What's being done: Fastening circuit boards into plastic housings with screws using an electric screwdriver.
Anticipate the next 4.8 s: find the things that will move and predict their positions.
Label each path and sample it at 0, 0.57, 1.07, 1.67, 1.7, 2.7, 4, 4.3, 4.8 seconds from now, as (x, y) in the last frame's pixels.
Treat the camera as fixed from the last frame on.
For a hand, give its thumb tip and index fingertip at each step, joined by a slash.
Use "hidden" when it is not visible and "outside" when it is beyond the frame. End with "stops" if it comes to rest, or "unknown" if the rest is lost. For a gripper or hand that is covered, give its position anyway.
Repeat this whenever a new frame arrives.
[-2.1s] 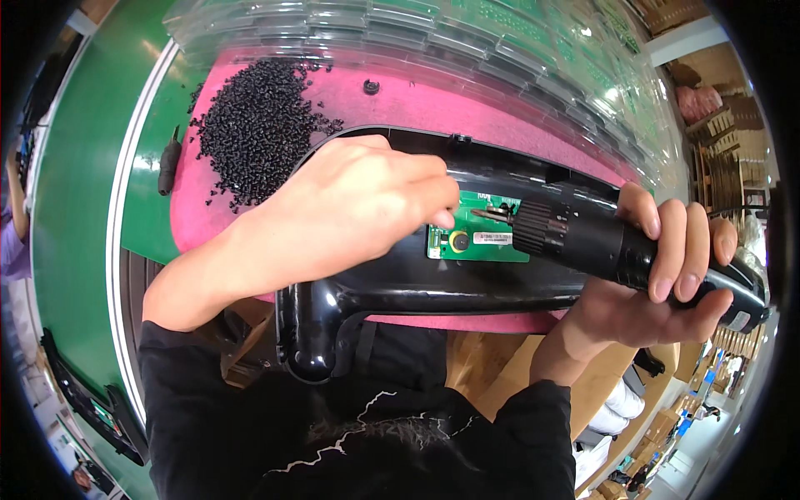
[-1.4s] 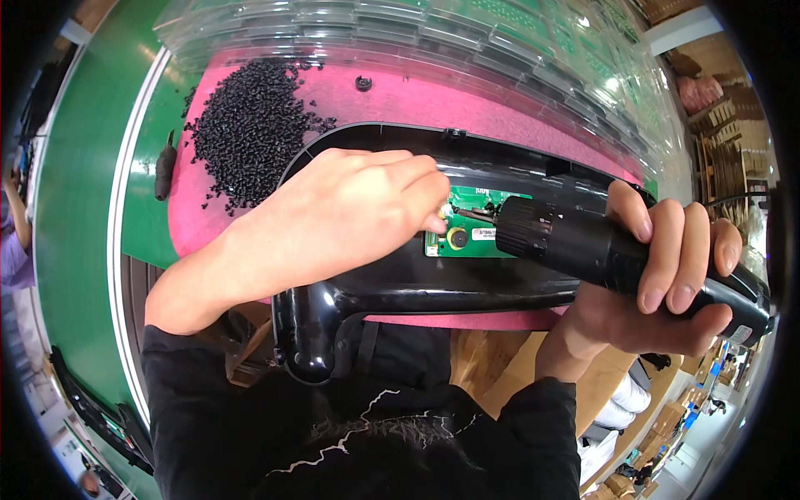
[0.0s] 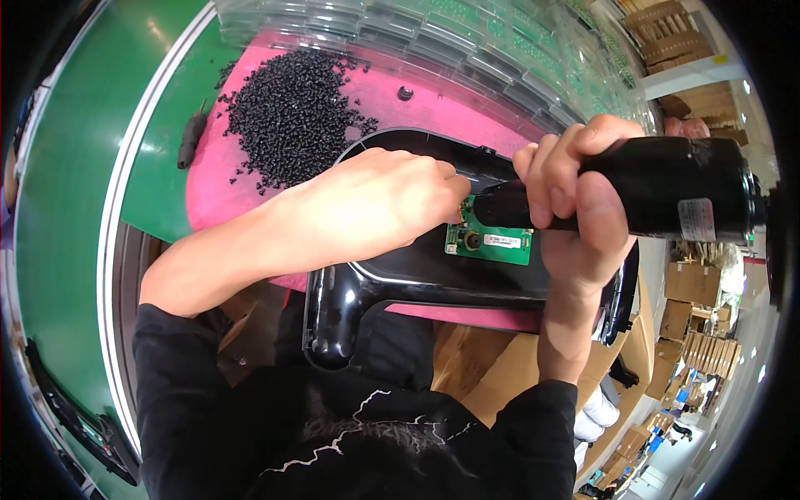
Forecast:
black electric screwdriver: (625, 190) (618, 257) (618, 279) (627, 279) (626, 278) (618, 292) (649, 271) (653, 257) (621, 203)
green circuit board: (490, 234) (490, 234) (490, 234) (490, 234) (490, 234) (490, 234) (490, 234) (490, 234) (484, 265)
left hand: (445, 222)/(437, 203) (460, 245)/(458, 214) (458, 222)/(426, 201) (440, 241)/(438, 209) (442, 241)/(437, 211) (445, 253)/(457, 224) (417, 142)/(456, 97) (421, 164)/(449, 121) (420, 190)/(410, 171)
right hand: (589, 178)/(580, 136) (718, 285)/(710, 245) (678, 304)/(661, 232) (607, 379)/(618, 263) (596, 396)/(612, 277) (701, 366)/(703, 294) (738, 348)/(732, 236) (737, 348)/(731, 215) (716, 230)/(695, 206)

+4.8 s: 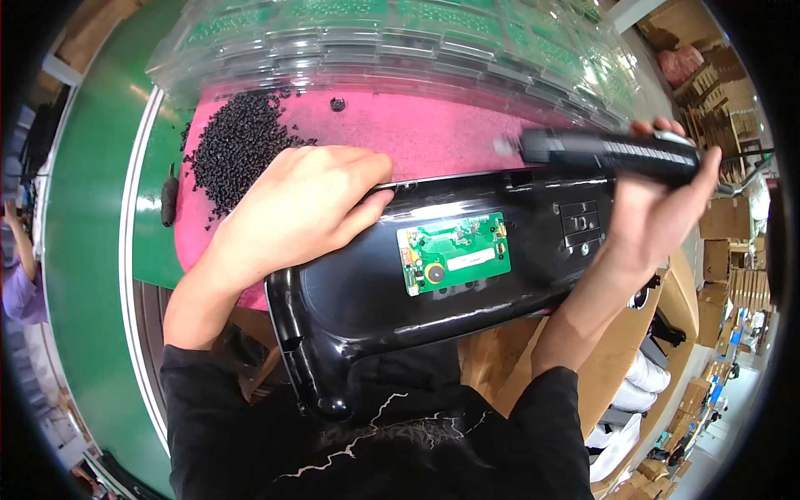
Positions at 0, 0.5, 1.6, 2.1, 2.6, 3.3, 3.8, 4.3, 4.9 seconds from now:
black electric screwdriver: (606, 151) (575, 123) stops
black plastic housing: (481, 256) (472, 245) (68, 221) (68, 272) (77, 331) stops
green circuit board: (454, 252) (452, 247) (66, 257) (71, 295) (81, 339) stops
black plastic housing: hidden hidden hidden (693, 364) (654, 344) (693, 401) (726, 334) (486, 241) (491, 211)
left hand: (378, 197)/(366, 183) (371, 199)/(361, 185) (60, 290)/(61, 264) (62, 287)/(57, 263) (270, 247)/(283, 243) (333, 259)/(333, 254) (333, 259)/(333, 254) (356, 252)/(362, 153) (408, 161)/(408, 124)
right hand: (713, 151)/(682, 131) (715, 178)/(745, 168) (574, 231)/(592, 228) (625, 197)/(617, 229) (651, 348)/(650, 355) unknown

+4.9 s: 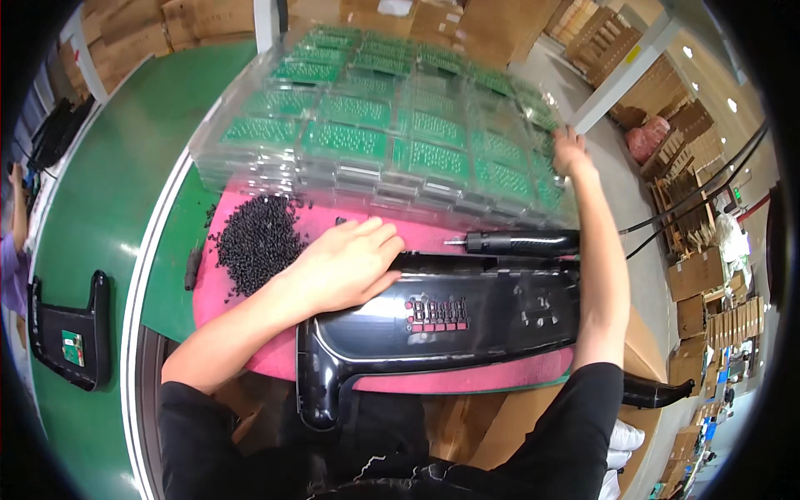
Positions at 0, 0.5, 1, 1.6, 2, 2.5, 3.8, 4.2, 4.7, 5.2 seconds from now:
black electric screwdriver: (525, 242) (525, 242) (525, 242) (525, 242) (525, 242) (525, 242) (518, 232) (497, 192) (483, 249) (481, 268)
black plastic housing: (456, 315) (443, 310) (410, 316) stops
green circuit board: hidden (562, 107) (441, 239) (433, 316) (430, 318) (407, 293) (399, 287) stops
left hand: (392, 277)/(394, 248) (382, 249)/(391, 228) (375, 256)/(409, 202) (385, 335)/(411, 272) (375, 342)/(408, 286) (357, 319)/(382, 268) (300, 233)/(304, 206) (293, 229)/(297, 217) (365, 262)/(374, 249) (368, 262)/(373, 253)
right hand: (564, 155)/(557, 133) (578, 116)/(574, 102) (483, 219)/(472, 198) (475, 357)/(497, 297) (467, 349)/(479, 304) (446, 323)/(453, 281) (558, 236)/(568, 216) (488, 183)/(497, 159) (560, 231)/(543, 201) (560, 282)/(560, 242)

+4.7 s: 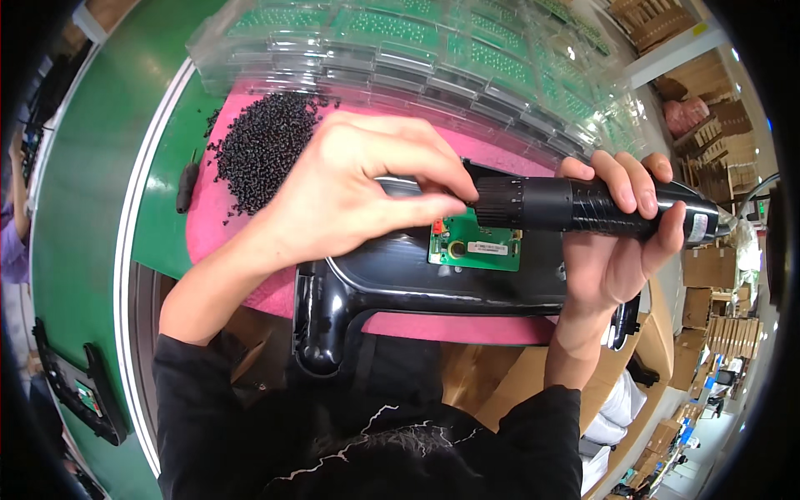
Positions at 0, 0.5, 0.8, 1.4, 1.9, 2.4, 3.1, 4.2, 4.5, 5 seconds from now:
black electric screwdriver: (594, 207) (600, 237) (603, 240) (586, 240) (622, 249) (621, 227) (613, 194) (578, 256) (575, 246) (579, 233)
small bunch of black screws: (471, 203) (466, 209) (481, 203) (461, 210) (522, 224) (517, 222) hidden hidden hidden hidden
left hand: (441, 201)/(456, 185) (440, 201)/(450, 188) (437, 188)/(449, 172) (441, 215)/(454, 191) (437, 183)/(423, 181) (430, 242)/(433, 226) (423, 245)/(416, 230) (424, 229)/(432, 214) (430, 222)/(430, 207) (432, 196)/(403, 194)
right hand: (689, 216)/(674, 172) (696, 287)/(692, 232) (699, 300)/(701, 244) (676, 303)/(680, 237) (705, 279)/(689, 223) (680, 228)/(655, 182) (630, 173)/(605, 140) (661, 351)/(675, 265) (656, 364)/(676, 263) (651, 300)/(638, 210)

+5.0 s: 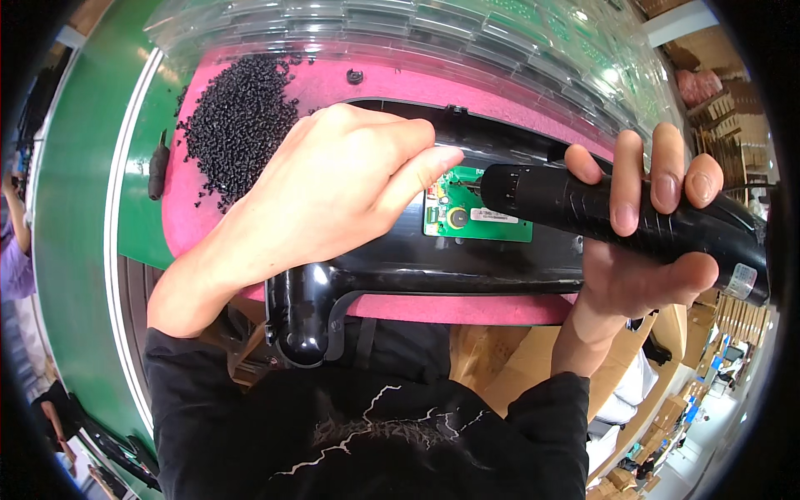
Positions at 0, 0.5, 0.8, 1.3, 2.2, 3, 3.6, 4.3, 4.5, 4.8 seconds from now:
black electric screwdriver: (619, 216) (603, 212) (612, 223) (603, 223) (620, 140) (622, 253) (612, 274) (609, 223) (620, 241) (616, 266)
left hand: (435, 163)/(400, 161) (423, 187)/(414, 173) (416, 184)/(407, 174) (416, 182)/(409, 172) (434, 190)/(422, 177) (444, 220)/(446, 202) (438, 189)/(402, 188) (439, 188)/(431, 171) (438, 180)/(430, 163) (429, 226)/(423, 196)
right hand: (700, 317)/(691, 196) (685, 331)/(680, 197) (690, 341)/(696, 215) (674, 343)/(677, 210) (611, 112)/(580, 70) (751, 320)/(744, 256) (666, 329)/(649, 199) (594, 285)/(584, 159) (562, 310)/(572, 182) (697, 312)/(676, 208)

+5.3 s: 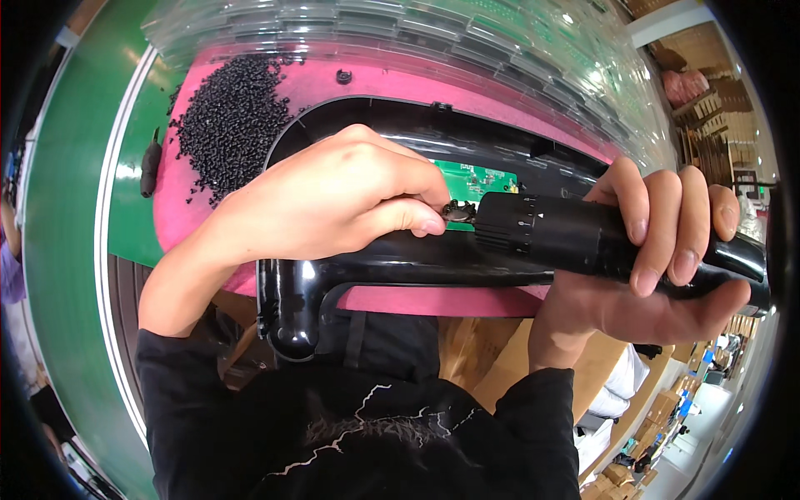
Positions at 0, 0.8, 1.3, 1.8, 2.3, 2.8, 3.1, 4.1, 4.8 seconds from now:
black electric screwdriver: (615, 242) (649, 206) (643, 202) (654, 206) (663, 225) (589, 123) (574, 120) (578, 143) (578, 143)
black plastic housing: (456, 244) (456, 244) (456, 244) (456, 244) (472, 216) (481, 241) (489, 235) (38, 187) (29, 247)
green circuit board: (472, 190) (472, 190) (472, 190) (472, 190) (472, 190) (465, 238) (465, 239) hidden (29, 252)
black plastic housing: hidden hidden hidden hidden hidden hidden (684, 375) (643, 342) (664, 320)
left hand: (428, 235)/(425, 208) (427, 190)/(396, 122) (381, 141)/(398, 111) (366, 104)/(386, 71) (377, 132)/(399, 87) (385, 174)/(379, 154) (382, 170)/(365, 155) (35, 259)/(39, 232) (395, 120)/(412, 99)
right hand: (742, 304)/(727, 230) (742, 269)/(700, 163) (700, 297)/(678, 201) (697, 310)/(676, 220) (684, 346)/(668, 243) (659, 123)/(640, 109) (615, 118)/(654, 109) (641, 293)/(637, 294) (683, 315)/(680, 308)

